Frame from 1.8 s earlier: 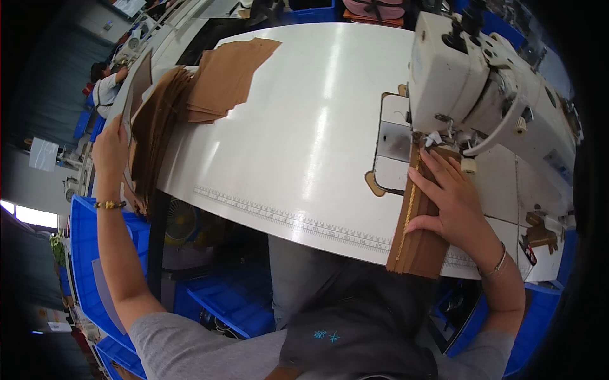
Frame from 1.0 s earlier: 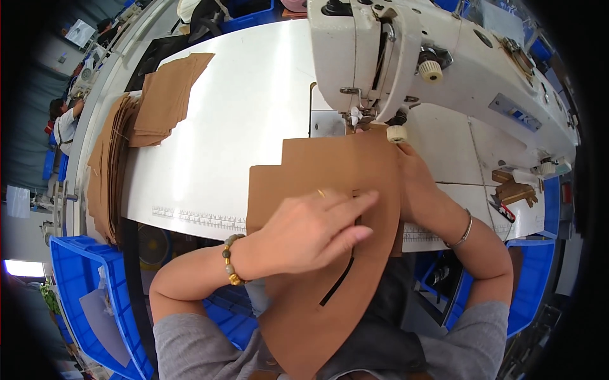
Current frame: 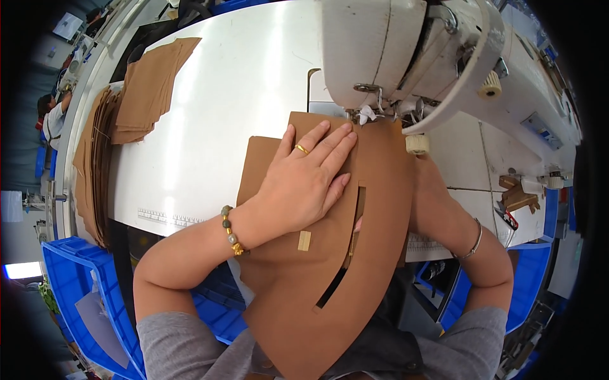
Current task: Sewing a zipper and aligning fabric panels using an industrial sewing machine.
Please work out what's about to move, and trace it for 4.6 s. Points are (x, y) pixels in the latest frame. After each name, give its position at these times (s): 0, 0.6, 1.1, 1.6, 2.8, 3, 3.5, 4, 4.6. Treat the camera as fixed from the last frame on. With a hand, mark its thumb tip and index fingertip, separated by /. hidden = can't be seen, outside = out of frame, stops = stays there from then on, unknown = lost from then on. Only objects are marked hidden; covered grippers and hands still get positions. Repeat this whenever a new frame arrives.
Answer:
brown fabric panel with slot: (324, 237) (325, 197) (325, 195) (325, 196) (324, 195) (324, 191) stops
brown strip with gold zipper: (356, 233) (358, 197) stops
left hand: (341, 178)/(349, 134) (334, 133)/(335, 98) (340, 171)/(350, 135) (339, 170)/(350, 134) (340, 169)/(350, 140) (345, 170)/(350, 143) (344, 173)/(352, 139) stops
right hand: (364, 210)/(363, 163) (373, 200)/(358, 160) (374, 200)/(359, 160) (373, 201)/(358, 162) (401, 176)/(399, 162) (401, 151)/(413, 144) (364, 187)/(370, 142) stops

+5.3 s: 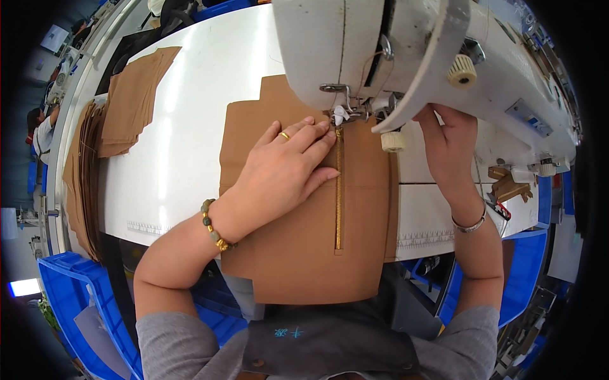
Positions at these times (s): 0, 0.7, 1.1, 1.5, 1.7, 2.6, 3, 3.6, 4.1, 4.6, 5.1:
brown fabric panel with slot: (307, 190) (308, 191) (307, 192) (306, 190) (307, 188) (308, 176) stops
brown strip with gold zipper: (340, 191) (340, 196) (340, 195) (340, 192) (341, 189) (341, 177) (340, 173) stops
left hand: (330, 172)/(332, 134) (331, 182)/(334, 146) (329, 184)/(337, 147) (331, 187)/(337, 147) (333, 183)/(337, 143) (333, 168)/(336, 132) (331, 236)/(338, 193) (297, 237)/(311, 215) (296, 237)/(311, 215) (309, 266)/(340, 241) (318, 281)/(339, 242)
right hand: (410, 104)/(402, 100) (345, 181)/(344, 144) (346, 182)/(345, 141) (346, 180)/(343, 139) (348, 178)/(344, 135) (352, 156)/(346, 124) (367, 163)/(364, 146) (350, 256)/(351, 242) (353, 253)/(348, 239) (359, 270)/(347, 254) (377, 273)/(370, 263)

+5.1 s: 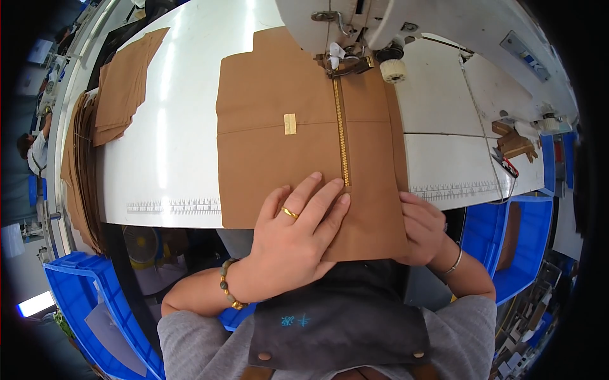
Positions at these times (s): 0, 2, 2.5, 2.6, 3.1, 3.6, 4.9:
brown fabric panel with slot: (308, 131) (308, 127) (307, 101) (307, 101) (306, 96) (297, 75) (289, 67)
brown strip with gold zipper: (342, 127) (345, 125) (337, 96) (337, 95) (337, 93) (337, 86) hidden
left hand: (327, 245)/(346, 199) (341, 198)/(332, 121) (333, 160)/(321, 84) (336, 158)/(322, 87) (333, 161)/(333, 119) (331, 131)/(329, 95) (339, 144)/(330, 94)
right hand: (389, 233)/(381, 221) (355, 179)/(349, 127) (352, 152)/(346, 115) (353, 155)/(348, 121) (358, 167)/(353, 136) (352, 142)/(346, 111) (354, 119)/(352, 94)

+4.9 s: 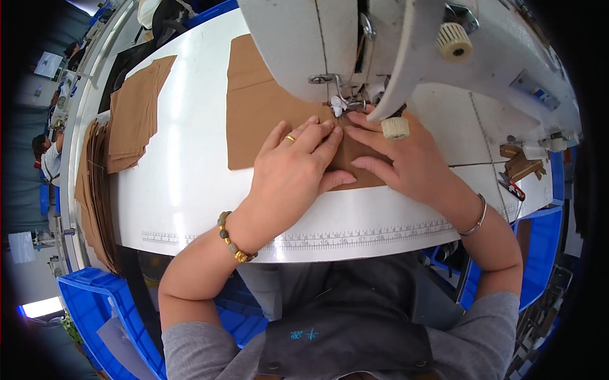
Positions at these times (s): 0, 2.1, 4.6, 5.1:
brown fabric panel with slot: (295, 104) (298, 84) (405, 115) (405, 114)
brown strip with gold zipper: hidden (383, 136) (401, 114) (400, 113)
left hand: (346, 180)/(337, 130) (350, 167)/(340, 122) (343, 161)/(359, 136) (347, 146)/(360, 118)

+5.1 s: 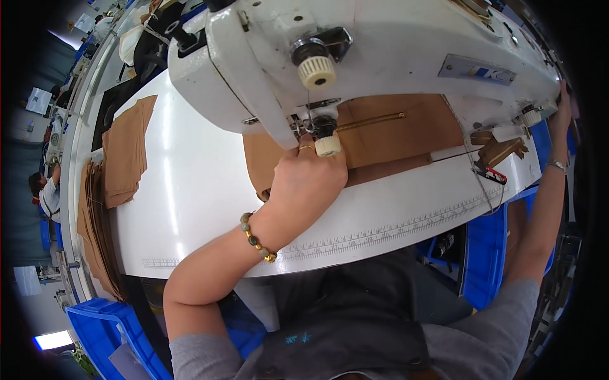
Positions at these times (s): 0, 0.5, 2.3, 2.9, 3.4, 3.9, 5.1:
brown fabric panel with slot: (366, 123) (372, 132) (347, 136) (333, 139) (342, 140) (329, 135) (338, 126)
brown strip with gold zipper: (362, 123) (388, 183) (350, 145) (351, 153) (360, 155) (332, 143) (309, 158)
left hand: (316, 163)/(324, 135) (320, 164)/(329, 142) (294, 161)/(302, 151) (292, 185)/(303, 165) (288, 179)/(300, 168) (288, 185)/(296, 157) (301, 130)/(297, 91)

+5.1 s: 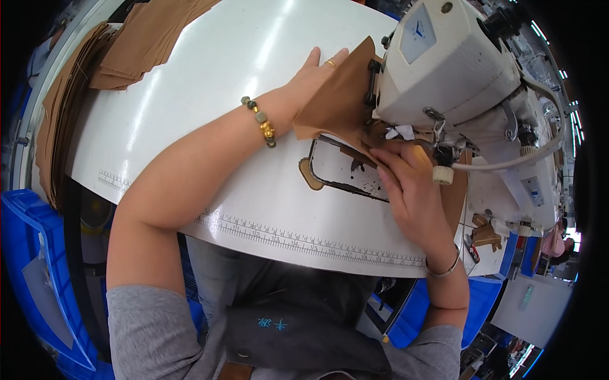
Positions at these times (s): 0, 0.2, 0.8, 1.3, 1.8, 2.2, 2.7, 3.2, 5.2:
brown fabric panel with slot: (395, 144) (395, 144) (381, 147) (387, 147) (388, 148) (386, 145) (389, 145) (388, 146) (407, 159)
brown strip with gold zipper: (360, 157) (360, 156) (360, 149) (374, 142) (379, 147) (376, 143) (404, 156) (405, 158) (401, 154)
left hand: (350, 123)/(369, 88) (350, 122)/(366, 83) (306, 75)/(318, 53) (343, 170)/(356, 139) (350, 176)/(362, 146) (349, 173)/(360, 140) (351, 174)/(360, 139) (351, 176)/(358, 139) (328, 170)/(337, 138)
right hand: (382, 174)/(378, 153) (381, 179)/(378, 156) (347, 210)/(369, 153) (366, 199)/(378, 148) (370, 220)/(384, 149) (366, 223)/(383, 143) unknown

